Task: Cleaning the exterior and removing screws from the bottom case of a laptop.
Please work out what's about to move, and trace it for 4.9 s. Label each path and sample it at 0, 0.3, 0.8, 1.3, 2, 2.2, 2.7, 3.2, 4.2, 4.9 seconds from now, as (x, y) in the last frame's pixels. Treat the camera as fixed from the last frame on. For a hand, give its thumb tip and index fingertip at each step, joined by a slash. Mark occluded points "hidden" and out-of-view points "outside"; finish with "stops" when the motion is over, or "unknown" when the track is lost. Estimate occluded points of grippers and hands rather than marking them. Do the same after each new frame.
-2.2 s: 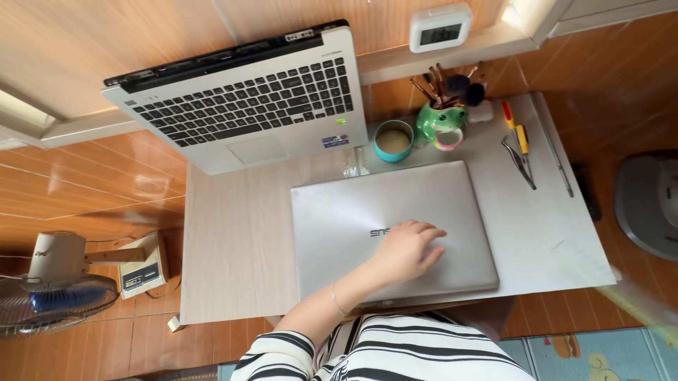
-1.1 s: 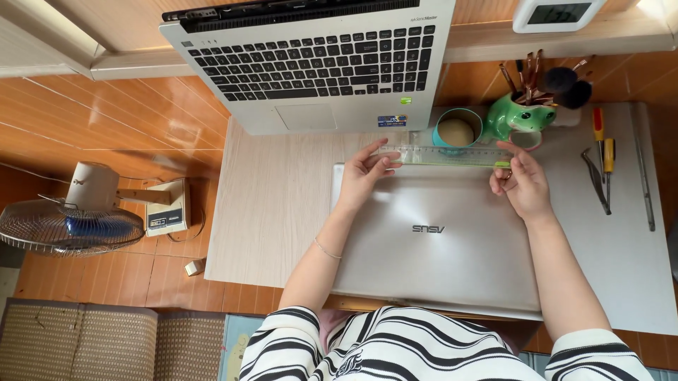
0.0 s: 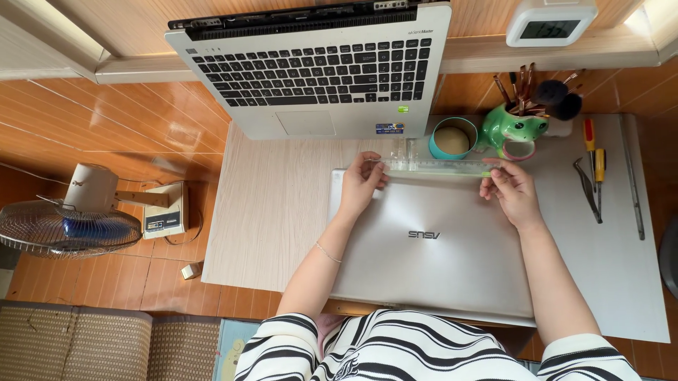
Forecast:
left hand: (380, 165)/(380, 156) (377, 161)/(378, 160) (377, 165)/(380, 159) (380, 164)/(379, 163) (388, 166)/(379, 163) (391, 168)/(379, 163) (395, 168)/(379, 163) (401, 169)/(377, 161) (396, 175)/(396, 153) (392, 171)/(396, 157)
right hand: (494, 172)/(485, 162) (493, 173)/(483, 164) (497, 171)/(487, 163) (496, 172)/(486, 163) (491, 174)/(482, 162) (489, 175)/(480, 164) (486, 178)/(476, 167) (484, 182)/(475, 171) stops

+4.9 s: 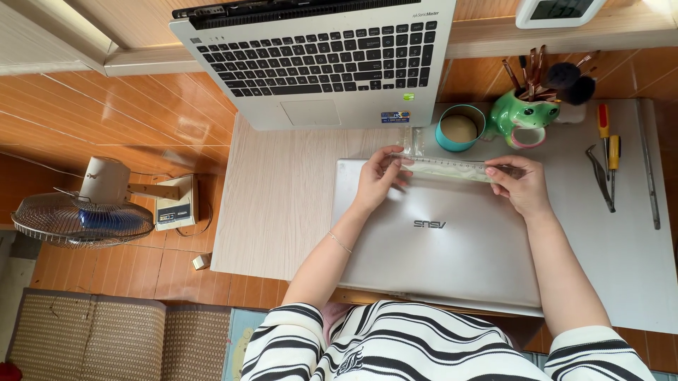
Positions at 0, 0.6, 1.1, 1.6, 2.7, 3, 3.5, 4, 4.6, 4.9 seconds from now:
clear plastic ruler with green stripe: (445, 169) (445, 170) (444, 171) (444, 172) (427, 183) (376, 208) (390, 198) (413, 196) (414, 209) (405, 196)
closed silver ASUS laptop: (435, 228) (435, 228) (435, 228) (435, 228) (435, 228) (435, 228) (434, 227) (460, 239) (461, 232) (461, 232)
left hand: (398, 162)/(402, 149) (401, 162)/(401, 155) (407, 164)/(400, 158) (417, 168)/(399, 161) (361, 175)/(365, 167) (318, 199)/(324, 197) (330, 195)/(334, 190) (355, 198)/(358, 191) (354, 202)/(359, 196) (352, 191)/(353, 187)
right hand: (488, 171)/(487, 165) (485, 172)/(485, 166) (484, 173)/(482, 167) (482, 173)/(481, 168) (485, 187)/(483, 178) (537, 209)/(559, 194) (522, 217)/(542, 199) (556, 224)/(574, 210) (533, 262)/(547, 229) unknown

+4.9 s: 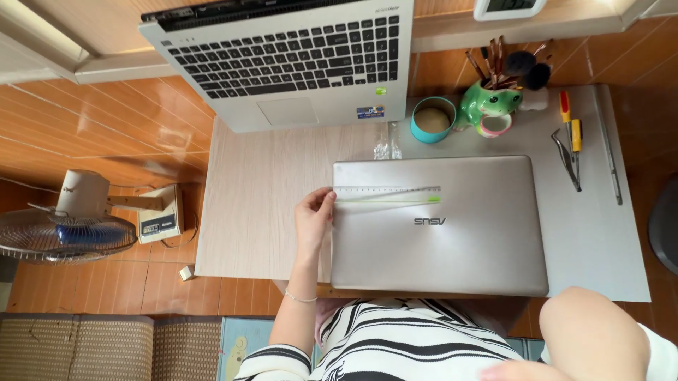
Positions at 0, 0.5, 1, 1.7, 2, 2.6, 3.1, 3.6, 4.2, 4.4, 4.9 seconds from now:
clear plastic ruler with green stripe: (386, 196) (396, 186) (396, 180) (395, 175) (396, 173) (395, 174) (396, 174) (398, 173) (516, 184) (512, 177) (508, 175)
left hand: (334, 194)/(335, 190) (344, 191)/(338, 185) (379, 213)/(356, 185) (383, 210)/(353, 181) (383, 208)/(354, 180) (337, 184)/(331, 172) (344, 173)/(338, 168) (343, 172)/(338, 165) (440, 173)/(440, 172) (443, 178)/(441, 170) (431, 199)/(439, 169)

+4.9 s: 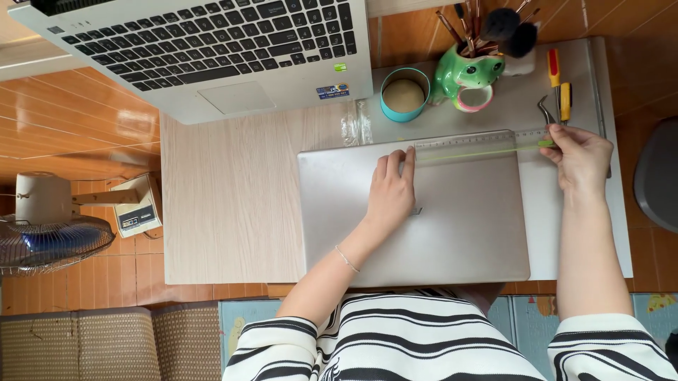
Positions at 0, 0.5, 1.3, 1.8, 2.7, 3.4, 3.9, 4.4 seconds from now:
clear plastic ruler with green stripe: (484, 145) (484, 144) (484, 143) (486, 147) (290, 222) stops
left hand: (402, 181)/(408, 148) (415, 177)/(417, 153) (414, 178)/(417, 153) (409, 169)/(406, 149) (284, 168)/(286, 159) (286, 166)/(287, 162) stops
right hand: (555, 124)/(552, 128) (550, 123)/(549, 125) (515, 130)/(534, 125) (527, 140)/(535, 141) (307, 303)/(302, 287) (310, 294)/(306, 285) (309, 294)/(305, 277) (310, 297)/(308, 276)

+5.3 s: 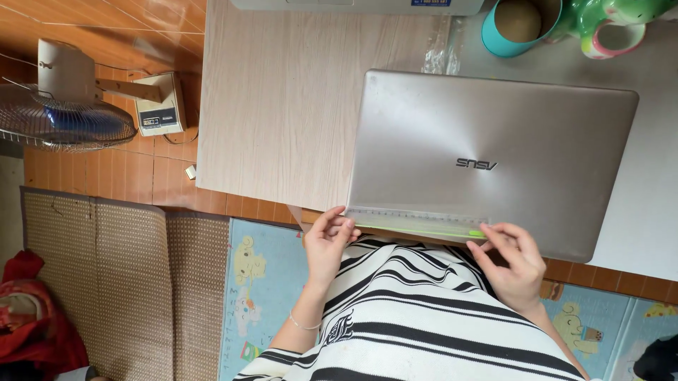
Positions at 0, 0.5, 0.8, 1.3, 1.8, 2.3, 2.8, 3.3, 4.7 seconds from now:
clear plastic ruler with green stripe: (417, 223) (418, 225) (421, 225) (420, 224) (487, 183) (487, 168) (484, 170) (490, 167) (560, 180)
left hand: (350, 223)/(346, 209) (357, 220)/(353, 203) (358, 220)/(355, 203) (360, 217)/(352, 193) (507, 147)/(504, 143) (502, 104)/(487, 110) (499, 112)/(479, 110) (500, 111)/(507, 94) (495, 152)/(522, 122)
right hand: (473, 245)/(483, 225) (474, 250)/(473, 240) (476, 248)/(475, 238) (482, 251)/(480, 240) (475, 259)/(475, 240) (480, 264)/(479, 243) (480, 268)/(480, 248) (440, 262)/(457, 226) (598, 214)/(625, 209)

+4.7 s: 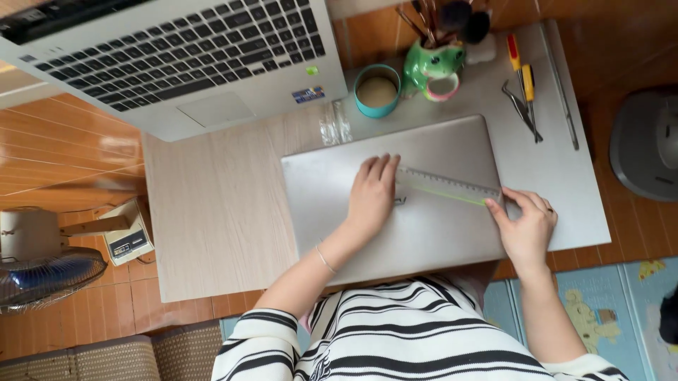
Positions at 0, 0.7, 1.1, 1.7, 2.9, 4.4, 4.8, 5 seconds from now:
clear plastic ruler with green stripe: (447, 186) (343, 159) (280, 128) (284, 123) stops
closed silver ASUS laptop: (394, 201) (394, 201) (394, 201) (394, 201) (389, 203) (374, 198) stops
makeup brush with fluffy black head: (452, 21) (452, 21) (452, 21) (452, 21) (452, 21) (437, 23) (451, 17) (453, 16)
left hand: (388, 183)/(394, 156) (276, 155)/(270, 141) (229, 138)/(224, 133) (271, 200)/(266, 190) (423, 267)/(430, 235) (434, 22)/(434, 6) (453, 41)/(473, 4) (455, 22)/(467, 8)
right hand: (488, 202)/(505, 191) (402, 143)/(405, 138) (322, 128)/(332, 118) (461, 182)/(464, 163) (477, 200)/(495, 204) (463, 187)/(479, 202) stops

